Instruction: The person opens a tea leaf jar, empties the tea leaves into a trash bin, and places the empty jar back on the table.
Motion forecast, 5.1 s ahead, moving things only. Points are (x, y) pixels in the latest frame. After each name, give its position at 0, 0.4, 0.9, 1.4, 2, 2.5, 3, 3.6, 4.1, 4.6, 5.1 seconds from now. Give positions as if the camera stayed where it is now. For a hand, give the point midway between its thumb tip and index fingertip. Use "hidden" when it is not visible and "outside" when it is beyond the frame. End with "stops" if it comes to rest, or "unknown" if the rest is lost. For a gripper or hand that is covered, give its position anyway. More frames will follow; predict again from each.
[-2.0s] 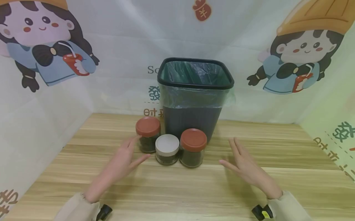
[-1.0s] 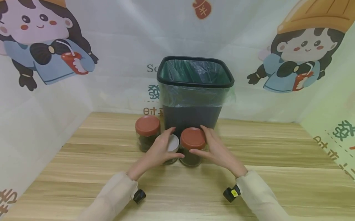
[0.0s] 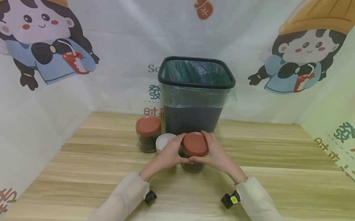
clear tea jar: (194, 159) (197, 166) (198, 170) (196, 172) (195, 172) stops
red jar lid: (196, 144) (199, 150) (200, 154) (198, 155) (197, 156) stops
left hand: (187, 145) (190, 150) (192, 156) (191, 158) (193, 158) (193, 159) (192, 159) stops
right hand: (190, 142) (193, 148) (194, 152) (191, 152) (190, 150) (189, 152) (190, 153) (190, 153) (189, 155) (190, 154) (192, 153)

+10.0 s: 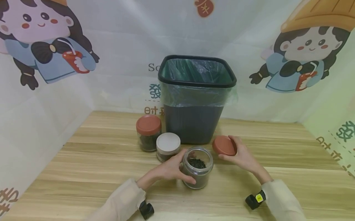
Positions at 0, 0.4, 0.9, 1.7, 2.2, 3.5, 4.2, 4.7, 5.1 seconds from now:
clear tea jar: (197, 168) (197, 169) (197, 168) (197, 168) (195, 164) (138, 82) (149, 51) (158, 43) (163, 43)
left hand: (189, 161) (190, 162) (190, 162) (192, 162) (190, 158) (140, 78) (148, 53) (158, 47) (163, 48)
right hand: (217, 143) (217, 145) (216, 143) (216, 136) (221, 128) (220, 76) (219, 80) stops

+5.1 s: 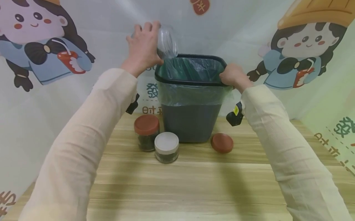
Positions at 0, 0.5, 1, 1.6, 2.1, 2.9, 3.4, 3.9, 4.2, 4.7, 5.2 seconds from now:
clear tea jar: (159, 42) (161, 40) (164, 36) (166, 33) (167, 30) (167, 30) (168, 29) (170, 27) (173, 27) (176, 30) (179, 32)
left hand: (159, 47) (162, 44) (165, 40) (169, 37) (171, 33) (171, 33) (172, 34) (174, 33) (175, 35) unknown

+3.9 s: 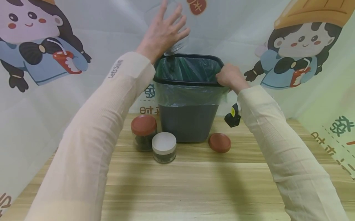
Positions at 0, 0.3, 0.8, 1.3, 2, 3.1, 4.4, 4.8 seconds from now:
clear tea jar: (167, 27) (169, 27) (172, 29) (175, 31) (175, 38) (180, 39) stops

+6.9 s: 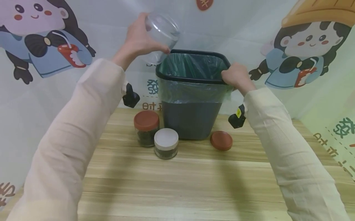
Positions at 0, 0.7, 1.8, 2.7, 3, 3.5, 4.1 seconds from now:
clear tea jar: (159, 37) (137, 44) (151, 112) (201, 139) (209, 144) stops
left hand: (159, 39) (136, 43) (150, 108) (197, 135) (203, 140) stops

